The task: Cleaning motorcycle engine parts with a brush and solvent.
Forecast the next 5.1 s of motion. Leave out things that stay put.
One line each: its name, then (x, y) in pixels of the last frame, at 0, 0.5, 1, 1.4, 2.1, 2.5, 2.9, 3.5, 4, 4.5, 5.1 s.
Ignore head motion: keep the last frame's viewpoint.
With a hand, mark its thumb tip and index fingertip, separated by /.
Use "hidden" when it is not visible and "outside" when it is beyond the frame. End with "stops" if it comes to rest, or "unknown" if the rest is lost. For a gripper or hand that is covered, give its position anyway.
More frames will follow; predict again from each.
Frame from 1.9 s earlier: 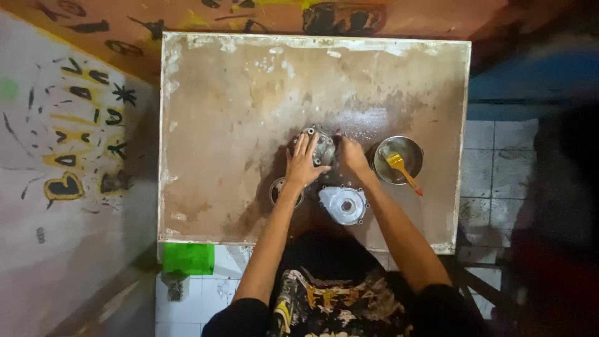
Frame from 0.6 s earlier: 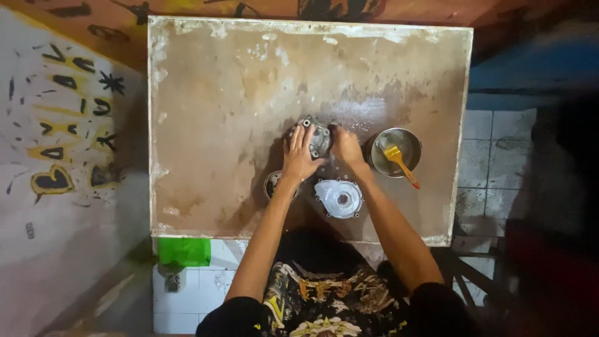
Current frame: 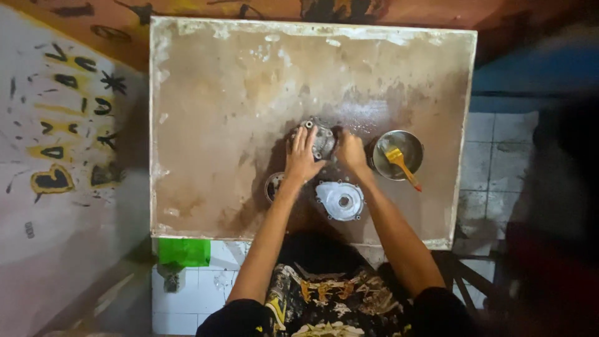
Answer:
small dark brown scrubbing pad: (338, 132) (331, 131) (330, 123) (331, 127) (329, 128) (331, 121) (330, 125) (328, 126) (334, 125) (337, 133) (345, 146)
left hand: (326, 162)/(313, 126) (313, 159)/(314, 126) (320, 162)/(315, 126) (332, 162)/(315, 127) (321, 161)/(316, 126) (323, 160)/(319, 125) (326, 161)/(317, 127) (321, 162)/(314, 127) (331, 162)/(317, 127) (317, 159)/(318, 127) (332, 162)/(318, 127)
right hand: (338, 138)/(339, 135) (333, 144)/(329, 131) (329, 131)/(329, 130) (332, 139)/(328, 130) (329, 134)/(326, 129) (334, 128)/(330, 125) (332, 137)/(327, 129) (329, 137)/(326, 131) (334, 130)/(334, 131) (335, 148)/(333, 134) (339, 161)/(341, 152)

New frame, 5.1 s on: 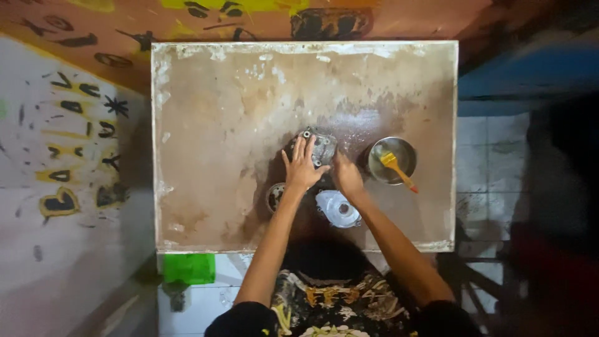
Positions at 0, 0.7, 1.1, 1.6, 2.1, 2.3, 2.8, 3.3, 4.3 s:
small dark brown scrubbing pad: (340, 153) (333, 139) (335, 142) (336, 141) (337, 152) (337, 148) (336, 142) (332, 144) (309, 150)
left hand: (328, 168)/(312, 135) (310, 167)/(312, 135) (315, 169)/(312, 136) (316, 171)/(311, 135) (316, 169)/(313, 134) (319, 169)/(313, 135) (317, 173)/(311, 136) (316, 171)/(307, 134) (309, 163)/(300, 133)
right hand: (335, 167)/(337, 158) (331, 147)/(331, 140) (332, 149)/(332, 145) (335, 143)/(335, 145) (336, 152)/(332, 158) (336, 150)/(336, 148) (332, 151)/(331, 142) (327, 161)/(326, 149) (314, 162)/(310, 148)

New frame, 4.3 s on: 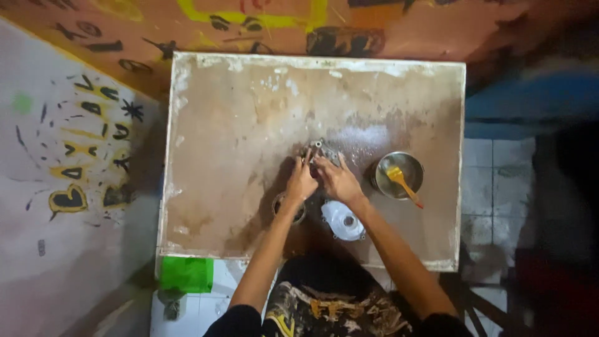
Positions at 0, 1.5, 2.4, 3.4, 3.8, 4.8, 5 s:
small dark brown scrubbing pad: (316, 161) (315, 163) (310, 155) (329, 148) (337, 152) (336, 149) (344, 156)
left hand: (315, 175)/(309, 146) (313, 174)/(304, 154) (315, 175)/(304, 157) (326, 174)/(310, 156) stops
right hand: (321, 174)/(317, 159) (323, 181)/(317, 164) (323, 170)/(313, 150) (338, 161)/(331, 147) (343, 163)/(341, 152) (339, 161)/(343, 149) (340, 171)/(347, 149)

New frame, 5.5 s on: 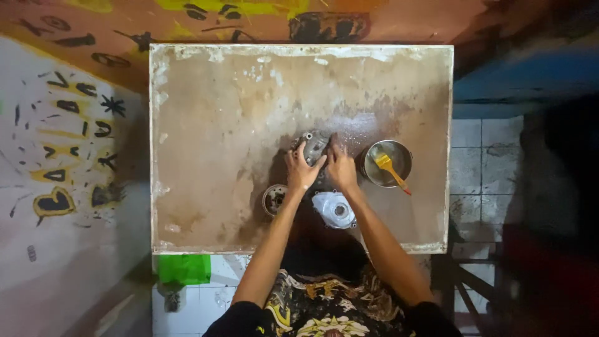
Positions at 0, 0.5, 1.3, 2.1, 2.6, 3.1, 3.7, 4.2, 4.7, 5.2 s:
small dark brown scrubbing pad: (334, 141) (330, 138) (327, 141) (325, 136) (335, 141) (331, 137) (322, 140) (324, 133) (335, 144) (335, 155)
right hand: (329, 151)/(331, 144) (331, 153)/(328, 139) (334, 164)/(327, 141) (332, 147)/(329, 133) (335, 157)/(335, 133) (334, 161)/(333, 130) (329, 159)/(329, 145) (330, 150)/(324, 128) (337, 165)/(338, 135) (336, 165)/(335, 148)

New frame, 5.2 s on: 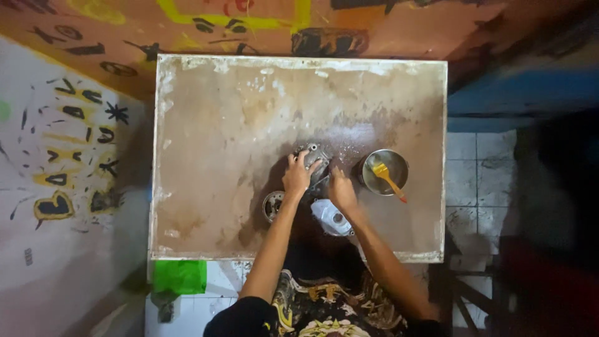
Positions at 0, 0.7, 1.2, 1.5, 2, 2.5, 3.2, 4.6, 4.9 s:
left hand: (321, 162)/(307, 151) (321, 164)/(308, 153) (320, 162)/(307, 151) (320, 163)/(306, 151) (313, 174)/(307, 157) (319, 180)/(305, 152) (315, 181)/(307, 154) (309, 177)/(306, 151) (315, 179)/(307, 151)
right hand: (334, 174)/(334, 157) (331, 174)/(331, 163) (332, 167)/(334, 150) (332, 173)/(336, 151) (330, 172)/(338, 152) (329, 174)/(331, 163) (327, 178)/(330, 163) (325, 178)/(321, 160) (330, 183)/(327, 162)

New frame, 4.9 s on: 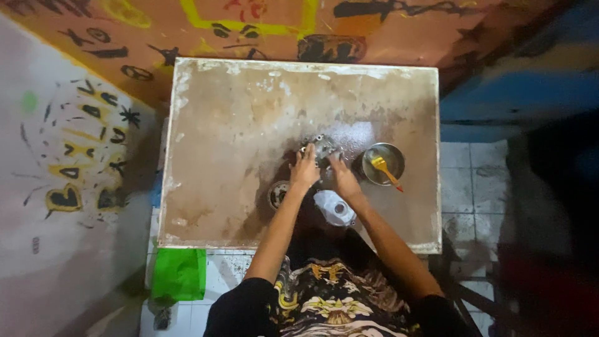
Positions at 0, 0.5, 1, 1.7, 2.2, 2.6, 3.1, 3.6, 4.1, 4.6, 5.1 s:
small dark brown scrubbing pad: (333, 156) (332, 159) (334, 158) (333, 154) (337, 156) (336, 150) (332, 156) (330, 155) (334, 152) (344, 154) (329, 144)
right hand: (333, 176)/(330, 155) (337, 179)/(327, 160) (334, 172)/(334, 153) (325, 176)/(330, 152) (333, 166)/(332, 152) (325, 162)/(332, 149) (331, 177)/(328, 159) (338, 161)/(336, 153) (328, 170)/(333, 149) (334, 171)/(348, 147) (330, 161)/(331, 138)

